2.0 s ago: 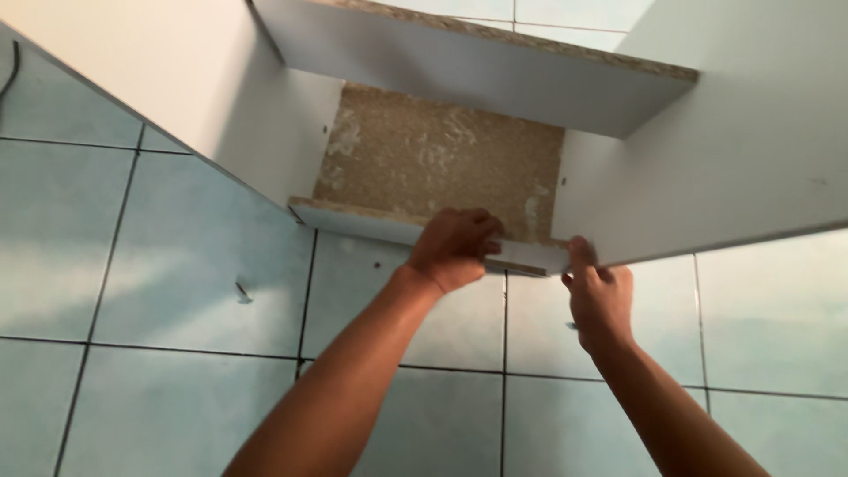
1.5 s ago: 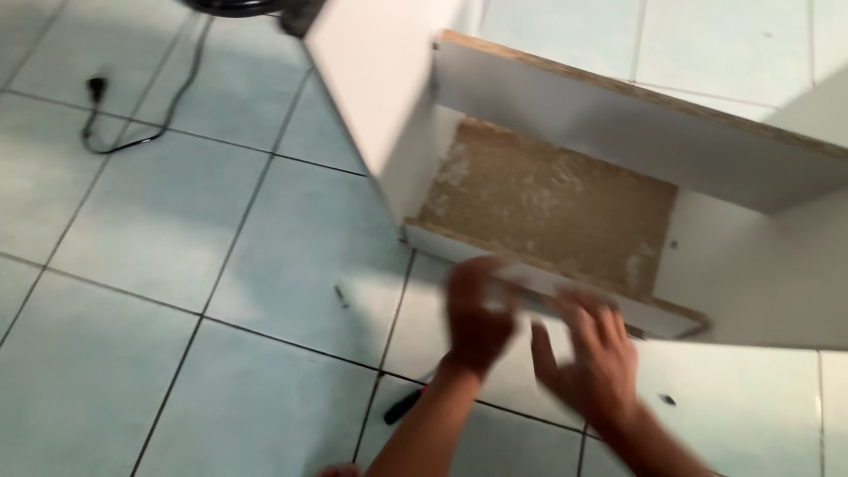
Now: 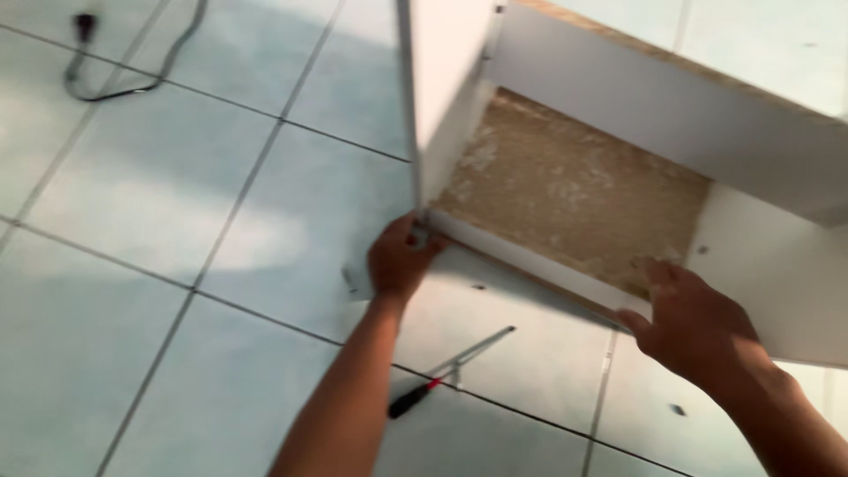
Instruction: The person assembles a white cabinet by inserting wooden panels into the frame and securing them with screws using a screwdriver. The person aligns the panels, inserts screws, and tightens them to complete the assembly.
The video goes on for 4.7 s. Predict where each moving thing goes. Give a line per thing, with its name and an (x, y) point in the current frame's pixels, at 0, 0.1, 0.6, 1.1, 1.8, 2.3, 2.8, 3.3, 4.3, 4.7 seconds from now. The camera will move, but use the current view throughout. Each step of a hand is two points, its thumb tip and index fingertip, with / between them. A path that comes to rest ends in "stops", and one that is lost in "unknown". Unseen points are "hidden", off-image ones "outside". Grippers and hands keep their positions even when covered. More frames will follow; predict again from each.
white cabinet frame: (596, 148) (596, 144) (592, 154) (596, 148) (606, 149) (599, 149) (615, 159) (608, 151) (569, 159) (571, 163)
narrow white wooden panel: (563, 272) (553, 267) (548, 276) (553, 273) (567, 274) (572, 272) (580, 288) (575, 288) (567, 280) (570, 282)
left hand: (446, 240)/(418, 212) (446, 235)/(414, 211) (446, 239)/(415, 228) (433, 230)/(416, 220) (433, 227)/(421, 215) (426, 224)/(420, 214) (434, 229)/(433, 203) (429, 221)/(426, 205) (450, 163)/(444, 171) (451, 168)/(444, 178)
right hand: (612, 311)/(623, 269) (628, 316)/(644, 277) (604, 307)/(617, 287) (601, 308)/(619, 277) (606, 306)/(627, 283) (606, 309)/(633, 276) (470, 243)/(480, 209) (458, 234)/(471, 212) (460, 243)/(473, 216) (461, 244)/(471, 214)

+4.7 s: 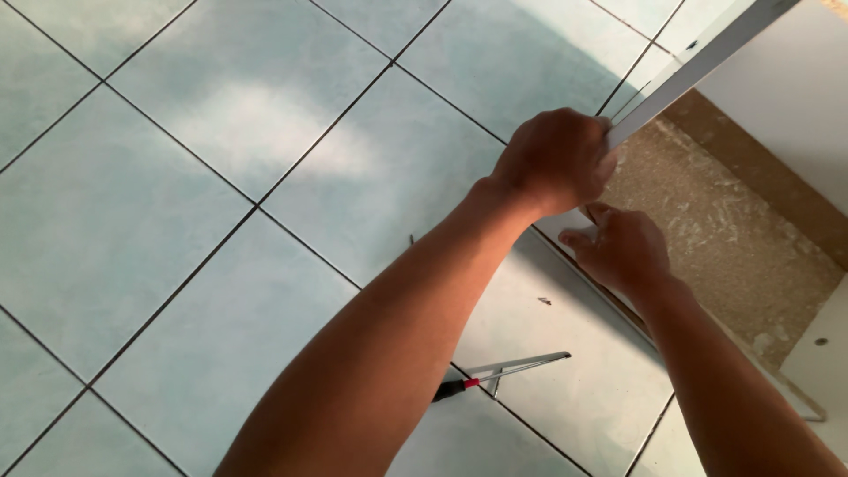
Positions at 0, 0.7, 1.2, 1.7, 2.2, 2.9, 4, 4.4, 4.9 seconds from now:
white cabinet frame: (753, 186) (762, 191) (777, 180) (770, 171) (732, 186) (729, 182) (766, 200) (822, 180) (807, 201)
narrow white wooden panel: (682, 315) (690, 308) (693, 316) (658, 293) (620, 278) (684, 302) (790, 351) (790, 351) (734, 344)
left hand: (610, 152)/(591, 160) (609, 152)/(588, 160) (612, 145)/(588, 160) (588, 145)/(548, 127) (761, 388)/(757, 380) (816, 422)/(841, 391) (560, 169)/(560, 163) (548, 251)/(563, 211) (623, 208)/(624, 168)
right hand: (566, 236)/(583, 206) (566, 235)/(582, 207) (569, 230)/(586, 213) (573, 278)/(603, 247) (740, 410)/(759, 407) (746, 409)/(755, 417) outside (672, 343)/(715, 334) (565, 272)/(584, 274)

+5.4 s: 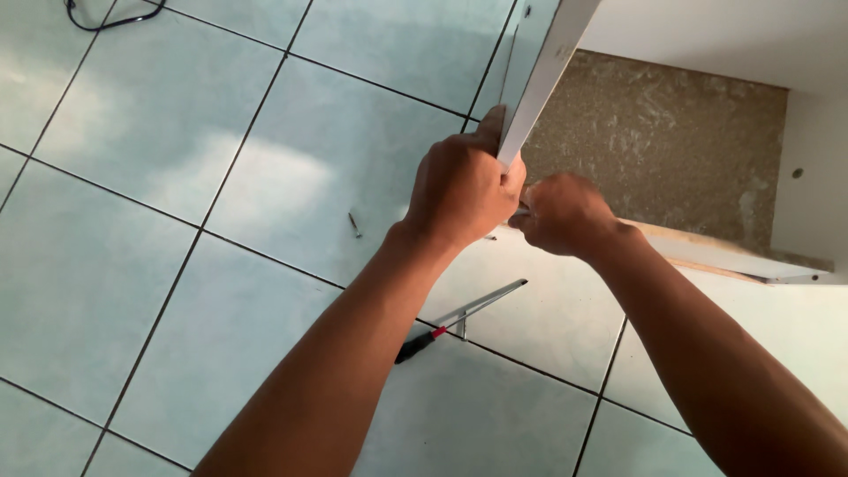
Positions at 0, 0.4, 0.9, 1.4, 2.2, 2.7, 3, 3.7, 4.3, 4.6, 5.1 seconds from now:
white cabinet frame: (676, 90) (675, 97) (687, 90) (679, 77) (726, 51) (683, 75) (687, 77) (673, 50) (723, 48) (708, 49) (756, 78)
narrow white wooden panel: (669, 246) (679, 248) (677, 247) (678, 235) (713, 203) (645, 204) (657, 204) (765, 192) (765, 192) (734, 214) (757, 226)
left hand: (511, 151)/(504, 133) (514, 148)/(510, 134) (520, 151)/(510, 136) (524, 149)/(512, 151) (642, 214)/(658, 191) (700, 239)/(712, 230) (711, 240)/(713, 233) (585, 289)/(587, 279) (510, 204)/(517, 155) (512, 232)/(510, 173) (524, 295)/(536, 251)
right hand: (520, 220)/(534, 216) (519, 223)/(525, 204) (522, 219)/(531, 219) (518, 219)/(525, 213) (625, 239)/(643, 235) outside outside (787, 296)/(777, 273) (802, 293)/(847, 250) (817, 271)/(847, 237) (842, 254)/outside

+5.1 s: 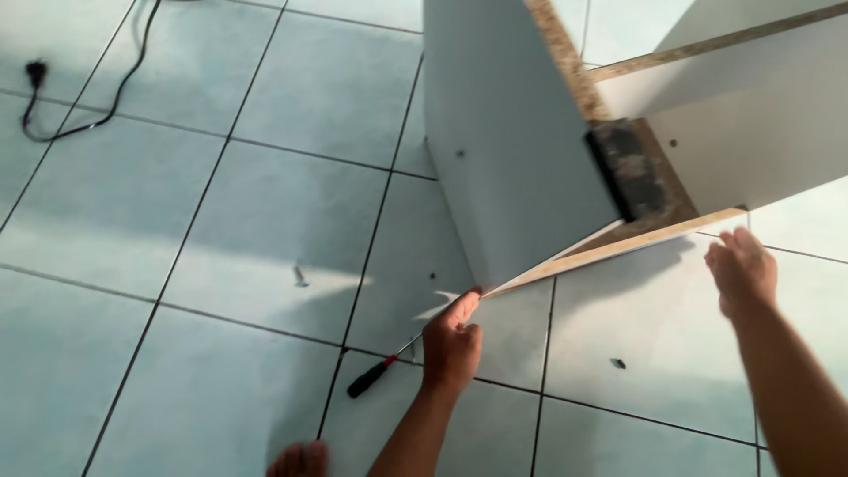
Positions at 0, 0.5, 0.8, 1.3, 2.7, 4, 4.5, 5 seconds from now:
white cabinet frame: (603, 139) (602, 117) (602, 117) (585, 128) (571, 144) stops
narrow white wooden panel: (620, 244) (644, 228) (644, 228) (608, 229) (707, 274) (667, 330) (634, 339) (612, 335)
left hand: (470, 325)/(476, 285) (432, 304)/(430, 289) (448, 314)/(449, 296) (498, 292)/(451, 249) (468, 236)/(458, 250) (518, 311)/(517, 293) (504, 328)/(499, 319) (460, 305)/(455, 302)
right hand: (711, 259)/(716, 235) (553, 322)/(545, 312) (533, 317)/(529, 309) (532, 273)/(544, 261) (602, 275)/(614, 271) (589, 320)/(580, 309) (546, 349)/(545, 301) (465, 283)/(473, 268)

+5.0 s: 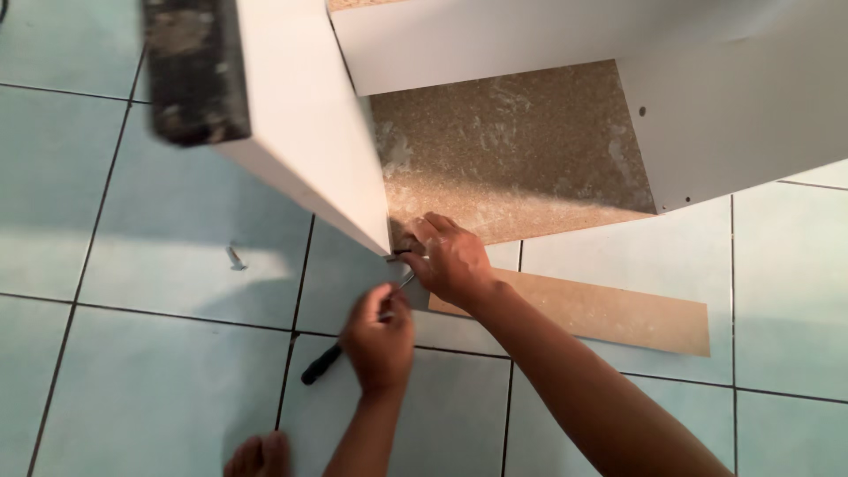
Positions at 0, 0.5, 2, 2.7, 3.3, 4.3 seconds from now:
white cabinet frame: (497, 93) (476, 113) (534, 55) stops
narrow white wooden panel: (570, 310) (570, 310) (570, 310) (585, 310) (624, 291) (572, 239)
left hand: (397, 291)/(393, 287) (394, 256)/(384, 256) (385, 293)/(388, 249) (379, 297)/(379, 262) (487, 305)/(488, 281) (393, 278)/(371, 247)
right hand: (405, 261)/(414, 242) (415, 270)/(415, 268) (425, 241)/(427, 246) (489, 328)/(476, 264) (546, 318)/(536, 242) (469, 263)/(461, 217)

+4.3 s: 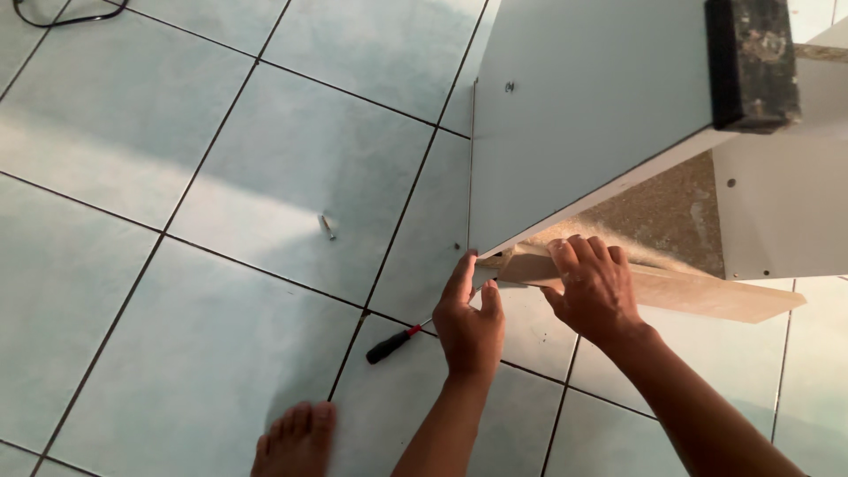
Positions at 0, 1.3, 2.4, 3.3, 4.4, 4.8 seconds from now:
narrow white wooden panel: (649, 289) (663, 270) (646, 297) (707, 283) (663, 315) (671, 320)
left hand: (488, 282)/(472, 251) (515, 260)/(506, 253) (532, 310)/(507, 268) (507, 274)/(494, 251) (565, 282)/(556, 272) (560, 294)/(550, 291)
right hand: (546, 288)/(554, 246) (559, 270)/(542, 249) (644, 306)/(624, 263) (694, 296)/(663, 281) (678, 335)/(667, 281) (653, 343)/(662, 279)

